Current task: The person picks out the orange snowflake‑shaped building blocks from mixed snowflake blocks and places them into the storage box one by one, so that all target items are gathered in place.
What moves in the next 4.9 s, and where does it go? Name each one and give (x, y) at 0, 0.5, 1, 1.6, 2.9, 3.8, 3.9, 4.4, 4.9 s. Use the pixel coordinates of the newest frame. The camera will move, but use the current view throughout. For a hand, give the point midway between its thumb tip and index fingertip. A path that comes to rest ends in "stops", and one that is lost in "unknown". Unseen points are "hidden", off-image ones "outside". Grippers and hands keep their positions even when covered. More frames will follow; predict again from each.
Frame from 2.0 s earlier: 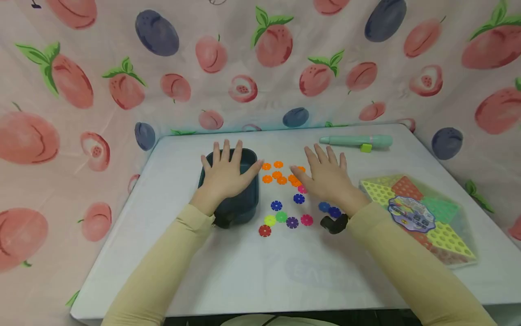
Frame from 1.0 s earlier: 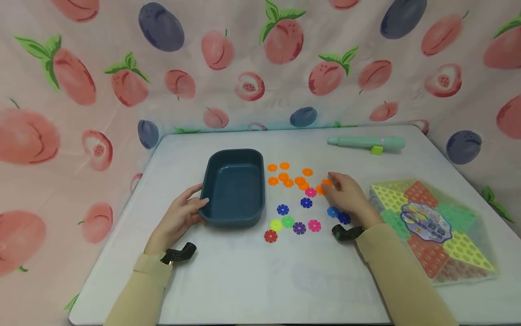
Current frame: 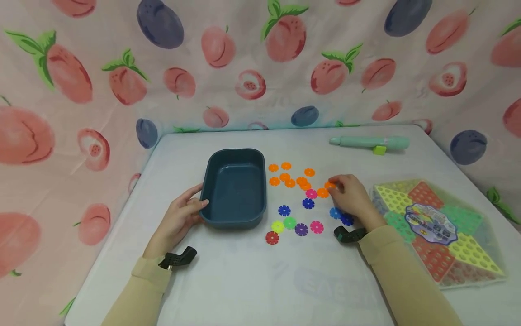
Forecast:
orange snowflake block: (330, 186) (332, 187) (334, 188) (300, 172) (236, 167) (225, 169) stops
right hand: (330, 184) (332, 186) (333, 188) (303, 175) (239, 166) (229, 170) stops

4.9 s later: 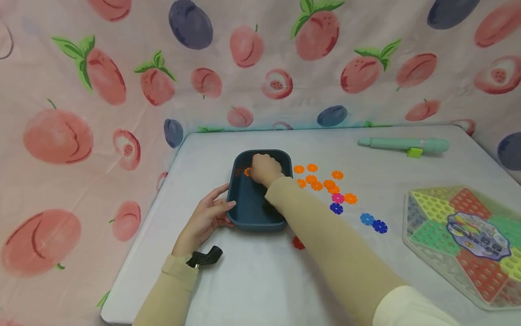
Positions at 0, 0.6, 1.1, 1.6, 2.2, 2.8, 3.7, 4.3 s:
orange snowflake block: (350, 198) (350, 198) (350, 198) (350, 198) (349, 196) (350, 196) (352, 196) (352, 185)
right hand: (253, 170) (250, 160) (264, 156) (316, 165) (346, 196) (350, 197) (350, 197) (349, 187)

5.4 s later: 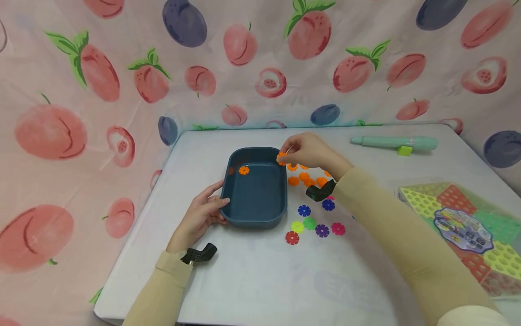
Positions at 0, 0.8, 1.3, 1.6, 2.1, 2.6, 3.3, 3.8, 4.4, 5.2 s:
orange snowflake block: (282, 158) (245, 165) (242, 176) (241, 179) stops
right hand: (281, 159) (247, 164) (245, 174) (245, 177) (245, 178) (243, 178) (259, 161) (311, 173) (329, 187) (329, 188)

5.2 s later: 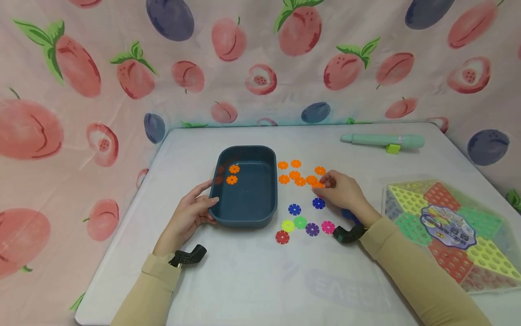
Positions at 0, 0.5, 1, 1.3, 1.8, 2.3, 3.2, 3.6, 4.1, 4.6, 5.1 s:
orange snowflake block: (318, 186) (319, 186) (319, 184) (315, 179) (286, 165) (250, 166) (225, 188) (227, 190) stops
right hand: (319, 186) (320, 185) (321, 184) (316, 181) (288, 167) (252, 165) (226, 187) (229, 189) (229, 188) (230, 188) (227, 183)

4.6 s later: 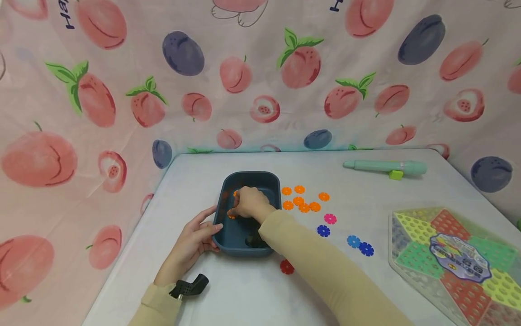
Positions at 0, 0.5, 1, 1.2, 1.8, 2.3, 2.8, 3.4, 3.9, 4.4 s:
orange snowflake block: (315, 206) (315, 206) (315, 206) (315, 206) (315, 206) (315, 206) (316, 207) (317, 208) (319, 206) (304, 198)
right hand: (234, 211) (231, 206) (236, 194) (250, 187) (312, 194) (316, 205) (315, 207) (316, 206) (318, 205) (305, 197)

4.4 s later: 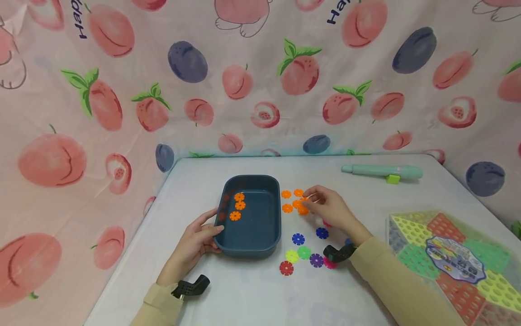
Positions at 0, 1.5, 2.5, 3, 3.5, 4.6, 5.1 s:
orange snowflake block: (303, 199) (234, 213) (230, 228) stops
right hand: (304, 200) (233, 210) (231, 223) (233, 223) (233, 223) (266, 195) (310, 196)

